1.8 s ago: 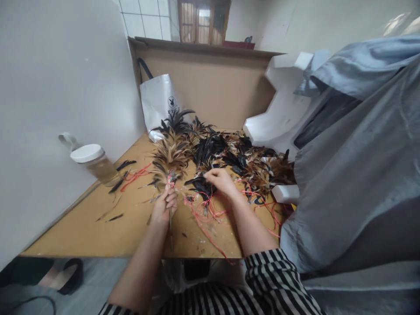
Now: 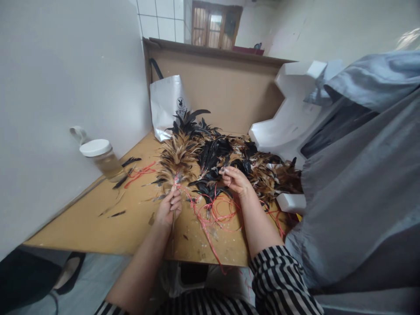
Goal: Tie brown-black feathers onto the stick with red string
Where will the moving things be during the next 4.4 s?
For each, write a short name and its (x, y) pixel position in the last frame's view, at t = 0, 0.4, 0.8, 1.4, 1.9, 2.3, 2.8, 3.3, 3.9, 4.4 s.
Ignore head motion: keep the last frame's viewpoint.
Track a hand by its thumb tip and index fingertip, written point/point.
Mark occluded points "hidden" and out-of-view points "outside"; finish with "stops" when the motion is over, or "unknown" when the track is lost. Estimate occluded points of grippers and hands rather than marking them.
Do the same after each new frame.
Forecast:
small brown-black feather tuft: (222, 167) (206, 166) (191, 174) (189, 179) (188, 180) hidden hidden hidden hidden hidden
left hand: (175, 190)/(175, 189) (176, 189)/(176, 189) (177, 188)/(177, 188) (180, 188)/(179, 190) (181, 188)/(180, 191) (181, 189)/(182, 193) (181, 188)/(182, 195) (179, 187)/(181, 197) (181, 187)/(182, 195) (187, 191)/(188, 189)
right hand: (225, 172)/(224, 171) (204, 182)/(204, 180) (188, 185)/(189, 188) (181, 190)/(183, 189) (180, 190)/(186, 187) (180, 189)/(185, 193) (180, 190)/(185, 193) (180, 190)/(184, 193) (181, 191)/(183, 195) (184, 189)/(186, 192)

